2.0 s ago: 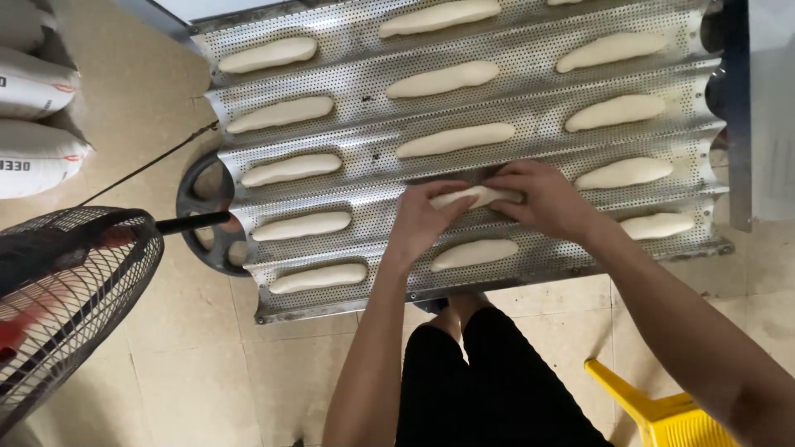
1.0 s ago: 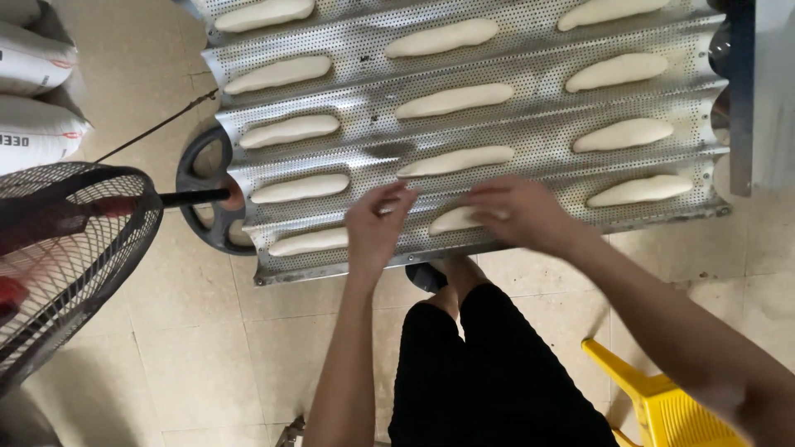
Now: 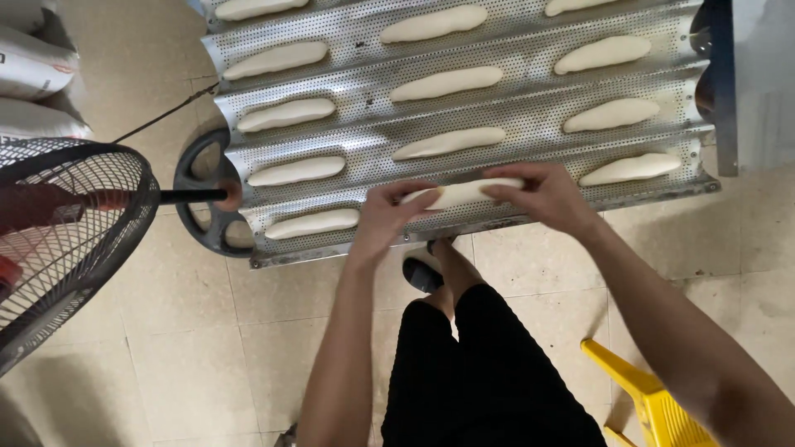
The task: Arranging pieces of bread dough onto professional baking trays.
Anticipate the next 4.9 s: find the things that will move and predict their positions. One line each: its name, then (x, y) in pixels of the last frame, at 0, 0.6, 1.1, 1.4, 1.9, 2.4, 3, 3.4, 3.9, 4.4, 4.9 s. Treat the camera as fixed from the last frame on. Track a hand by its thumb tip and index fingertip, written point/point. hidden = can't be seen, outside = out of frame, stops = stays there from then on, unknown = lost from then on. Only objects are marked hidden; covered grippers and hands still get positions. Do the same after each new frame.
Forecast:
oblong bread dough piece: (462, 194) (458, 199) (515, 120) stops
oblong bread dough piece: (576, 4) (576, 4) (576, 4) (576, 4) (576, 4) (576, 4) (576, 4) (576, 4) (568, 19) outside outside
left hand: (436, 192)/(437, 183) (410, 212)/(407, 202) (468, 117)/(465, 110) outside outside outside outside outside outside outside (542, 9)/(534, 10)
right hand: (492, 193)/(485, 179) (507, 197)/(508, 184) (573, 66)/(571, 52) outside outside outside outside outside (552, 41)/(543, 30) (609, 15)/outside (622, 6)/outside

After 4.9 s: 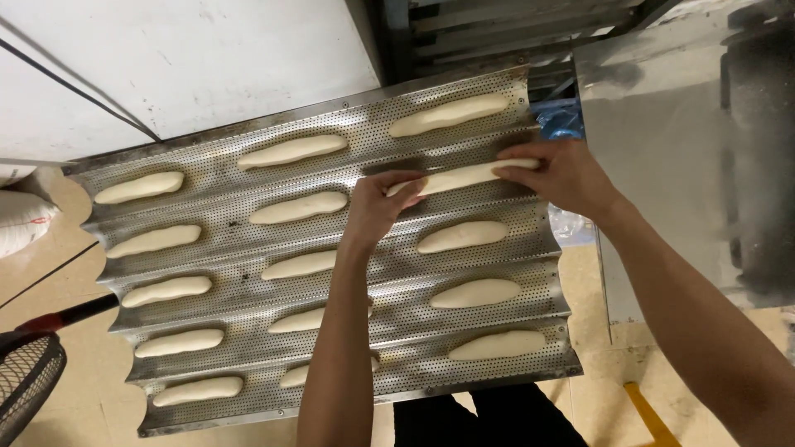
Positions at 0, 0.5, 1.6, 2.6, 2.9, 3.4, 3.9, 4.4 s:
oblong bread dough piece: (462, 236) (462, 236) (488, 225) (489, 233) (482, 247) stops
oblong bread dough piece: (475, 293) (475, 293) (475, 293) (475, 293) (467, 276) (489, 269) (481, 263) (483, 255)
left hand: (423, 182)/(423, 174) (418, 182)/(411, 171) (460, 225)/(455, 216) (429, 238)/(427, 224) (446, 255)/(445, 243) (476, 263)/(467, 244) (437, 262)/(436, 248) (433, 261)/(427, 251)
right hand: (501, 175)/(499, 156) (504, 184)/(500, 163) (516, 213)/(510, 195) (520, 227)/(516, 211) (463, 280)/(446, 262) (502, 275)/(493, 245) (528, 248)/(522, 231) (534, 244)/(533, 229)

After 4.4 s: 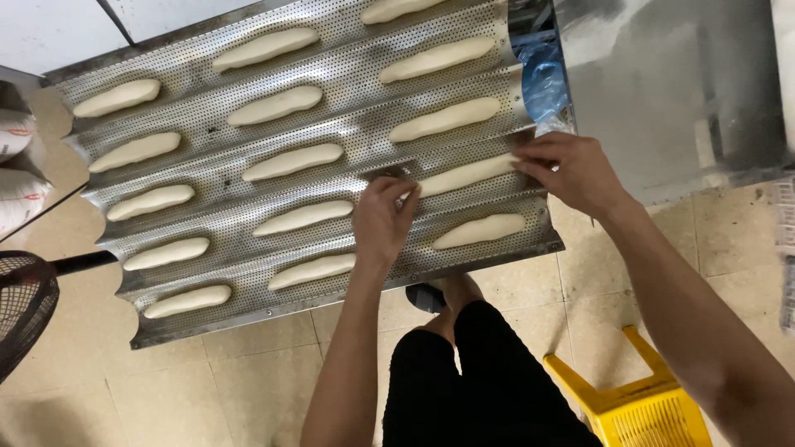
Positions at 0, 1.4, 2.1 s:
oblong bread dough piece: (466, 174) (454, 159) (454, 159)
oblong bread dough piece: (478, 230) (496, 219) (490, 206)
left hand: (418, 190)/(412, 182) (479, 193)/(482, 200) (454, 201)/(458, 198)
right hand: (519, 167)/(517, 153) (493, 225)/(482, 205) (526, 199)/(521, 189)

